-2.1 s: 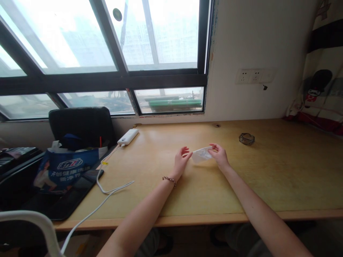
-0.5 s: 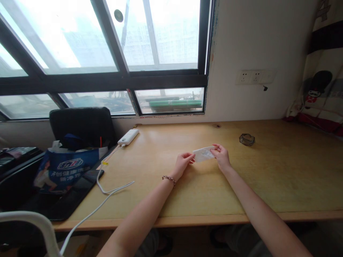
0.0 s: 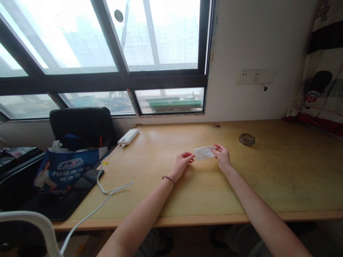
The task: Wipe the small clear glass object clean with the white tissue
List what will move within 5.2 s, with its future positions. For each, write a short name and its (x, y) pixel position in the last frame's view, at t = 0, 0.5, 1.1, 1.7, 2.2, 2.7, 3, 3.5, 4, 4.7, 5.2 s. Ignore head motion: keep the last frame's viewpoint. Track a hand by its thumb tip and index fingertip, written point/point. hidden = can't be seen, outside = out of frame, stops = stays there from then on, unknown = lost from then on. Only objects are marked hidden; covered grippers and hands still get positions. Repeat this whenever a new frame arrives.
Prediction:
white tissue: (204, 153) (203, 154) (203, 153) (202, 155) (201, 157) (223, 160) (259, 166) (265, 165) stops
left hand: (194, 155)/(194, 155) (195, 156)/(194, 158) (193, 155)/(194, 156) (205, 172)/(208, 165) (203, 167)/(203, 169) (203, 168)/(202, 172) (203, 168)/(202, 172) (199, 162)/(203, 157) (198, 158)/(196, 148) (197, 158)/(200, 158) (198, 157)/(201, 157)
right hand: (212, 149)/(214, 145) (210, 150)/(212, 144) (212, 150)/(213, 145) (206, 157)/(201, 155) (204, 157)/(202, 158) (221, 162)/(218, 164) (254, 166)/(256, 168) (225, 153)/(223, 152) (191, 161)/(188, 149) (191, 160)/(187, 158) (191, 160)/(187, 158)

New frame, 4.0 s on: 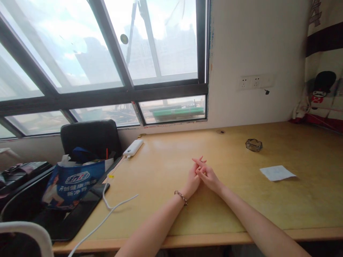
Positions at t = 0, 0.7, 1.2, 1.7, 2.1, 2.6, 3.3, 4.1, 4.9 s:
left hand: (204, 168)/(202, 157) (204, 168)/(207, 167) stops
right hand: (198, 171)/(194, 159) (198, 171)/(193, 168) stops

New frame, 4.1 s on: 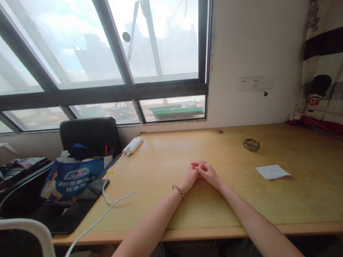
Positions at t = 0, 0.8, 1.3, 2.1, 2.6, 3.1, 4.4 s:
right hand: (196, 168)/(192, 165) (196, 168)/(192, 165) (196, 168)/(192, 165) (197, 168)/(193, 163) (197, 167)/(194, 160) (197, 167)/(194, 160) (209, 159)/(214, 150)

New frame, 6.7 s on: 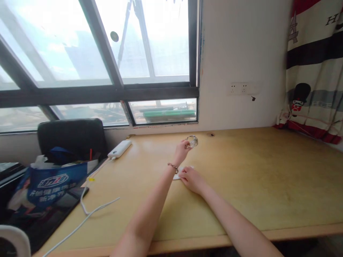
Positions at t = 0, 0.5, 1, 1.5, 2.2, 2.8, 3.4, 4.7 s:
white tissue: (182, 172) (177, 175) (176, 175) (177, 175) (182, 172) (175, 171) (156, 173) (131, 175)
small clear glass ashtray: (192, 141) (147, 153) (146, 152) stops
left hand: (192, 148)/(192, 146) (148, 159)/(149, 156) (147, 157)/(149, 155) (147, 156)/(148, 153) (188, 177)/(190, 169) (184, 179)/(187, 173) (171, 173)/(168, 172) (152, 168)/(149, 165)

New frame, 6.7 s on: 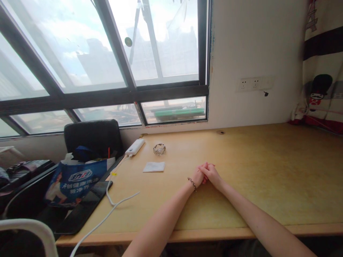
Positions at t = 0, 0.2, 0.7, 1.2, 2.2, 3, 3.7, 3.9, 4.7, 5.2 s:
white tissue: (154, 167) (154, 167) (154, 167) (154, 167) (154, 167) (154, 167) (154, 167) (154, 167) (203, 160) (204, 172)
left hand: (207, 162)/(214, 166) (205, 161)/(213, 168) (207, 162)/(210, 174) (208, 162)/(208, 173) (208, 162)/(208, 173) (208, 163)/(209, 172) (208, 163)/(210, 171) (187, 158)/(179, 155) (199, 166)/(201, 167) (200, 161)/(200, 158)
right hand: (199, 167)/(205, 177) (198, 168)/(204, 178) (198, 170)/(204, 180) (198, 170)/(204, 180) (199, 170)/(204, 180) (200, 169)/(205, 179) (202, 167)/(206, 179) (210, 159)/(210, 172) (209, 161)/(207, 159) (208, 162)/(206, 166)

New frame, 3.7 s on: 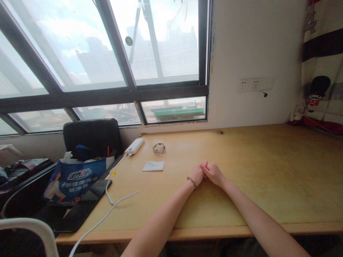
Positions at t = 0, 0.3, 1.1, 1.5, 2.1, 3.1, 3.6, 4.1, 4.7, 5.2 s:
white tissue: (153, 166) (153, 166) (202, 160) (203, 171) (204, 163) (206, 168) (206, 163) (212, 161) (209, 160) hidden
small clear glass ashtray: (159, 148) (159, 148) (159, 148) (159, 148) (159, 148) (160, 149) (176, 146) (208, 154) (210, 161) (198, 157)
left hand: (207, 162)/(209, 171) (186, 157)/(178, 154) (198, 166)/(201, 167) (199, 160)/(199, 158) (199, 161)/(199, 159) (164, 152)/(162, 152) (178, 152)/(178, 150) (206, 164)/(202, 155) (206, 164)/(205, 167) (202, 163)/(198, 161)
right hand: (201, 166)/(205, 178) (209, 159)/(209, 171) (208, 161)/(207, 159) (207, 162)/(205, 165) (208, 158)/(205, 158) (207, 162)/(206, 164) (211, 157)/(207, 158) (211, 154)/(207, 151) (211, 155)/(207, 153) unknown

